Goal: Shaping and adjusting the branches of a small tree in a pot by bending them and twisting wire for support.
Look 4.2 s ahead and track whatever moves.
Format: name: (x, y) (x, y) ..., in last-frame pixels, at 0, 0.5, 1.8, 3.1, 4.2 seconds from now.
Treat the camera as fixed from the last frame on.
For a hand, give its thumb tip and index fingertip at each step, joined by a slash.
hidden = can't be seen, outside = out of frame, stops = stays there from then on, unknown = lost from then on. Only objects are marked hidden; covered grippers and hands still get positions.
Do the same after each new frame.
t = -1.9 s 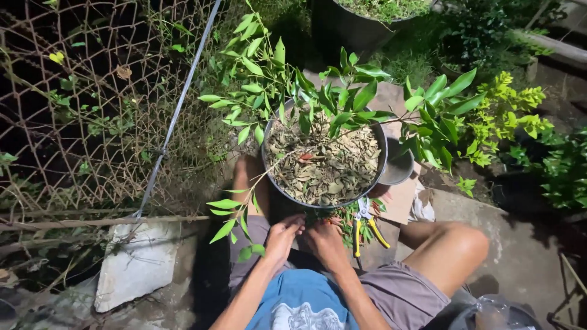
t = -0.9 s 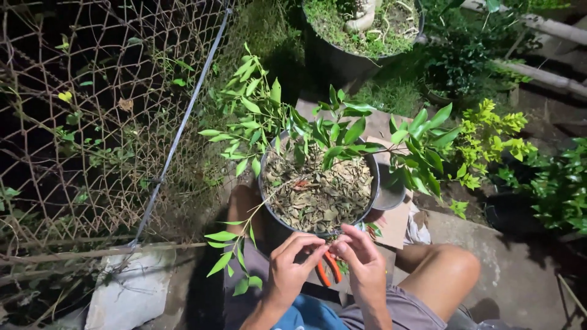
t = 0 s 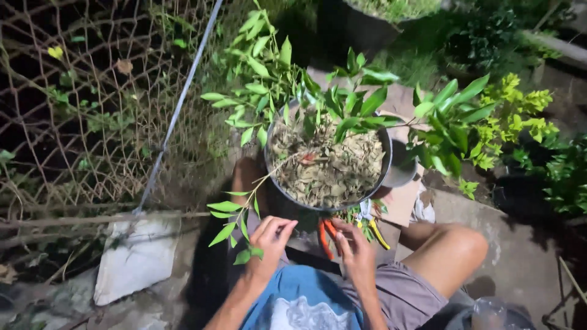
short piece of thin wire: hidden hidden (336, 223) (327, 183) (329, 182)
left hand: (293, 227)/(290, 225) (290, 233)/(288, 234) (326, 239)/(325, 233) (326, 189)/(324, 191) (327, 191)/(324, 186)
right hand: (338, 237)/(336, 227) (310, 238)/(313, 227) (350, 224)/(358, 205) (330, 180)/(331, 165) (330, 187)/(330, 177)

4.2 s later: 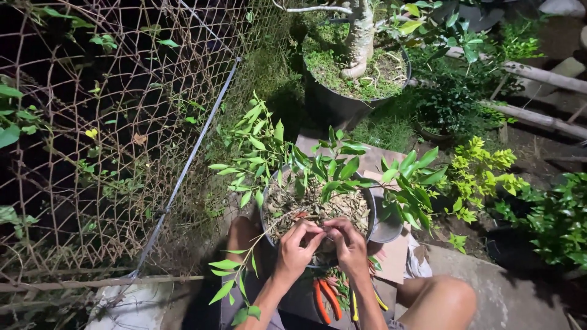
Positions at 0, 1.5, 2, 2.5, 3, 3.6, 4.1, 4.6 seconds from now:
left hand: (323, 239)/(320, 235) (320, 234)/(316, 229) (317, 232)/(313, 226) (313, 229)/(312, 223) (308, 231)/(315, 228) (319, 232)/(316, 227) (317, 232)/(314, 229) (313, 232)/(314, 229)
right hand: (327, 235)/(326, 225) (335, 226)/(329, 221) (332, 229)/(328, 224) (328, 232)/(323, 229) stops

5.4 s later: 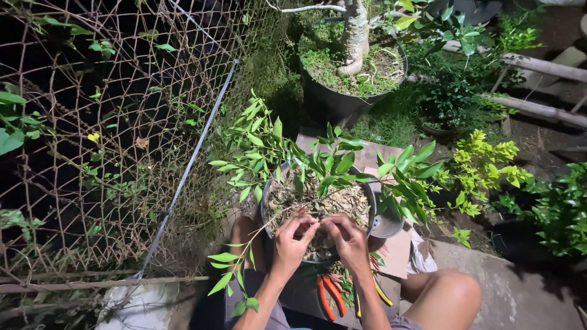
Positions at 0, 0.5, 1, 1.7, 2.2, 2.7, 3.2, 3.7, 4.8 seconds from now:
left hand: (317, 226)/(314, 222) (315, 225)/(313, 223) (317, 226)/(315, 220) (314, 225)/(312, 218) (306, 221)/(308, 217) (312, 218)/(312, 220) (307, 216)/(310, 219) (317, 221)/(315, 220) (312, 224)/(315, 224)

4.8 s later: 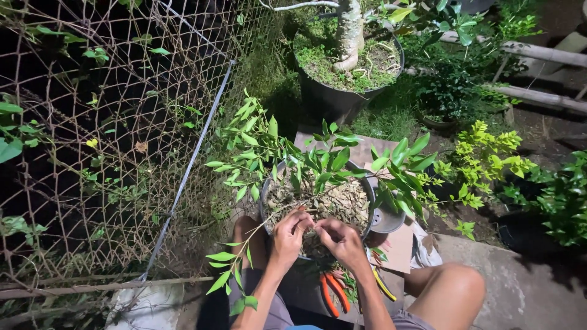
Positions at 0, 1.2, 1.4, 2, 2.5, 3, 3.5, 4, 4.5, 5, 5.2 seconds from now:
right hand: (319, 234)/(318, 229) (316, 230)/(321, 221) (316, 231)/(319, 221) (317, 228)/(319, 220) (317, 227)/(318, 220) (315, 225)/(314, 219) (319, 227)/(322, 214) (316, 228)/(323, 214) (318, 224)/(318, 216) (318, 227)/(321, 220) (319, 227)/(321, 221)

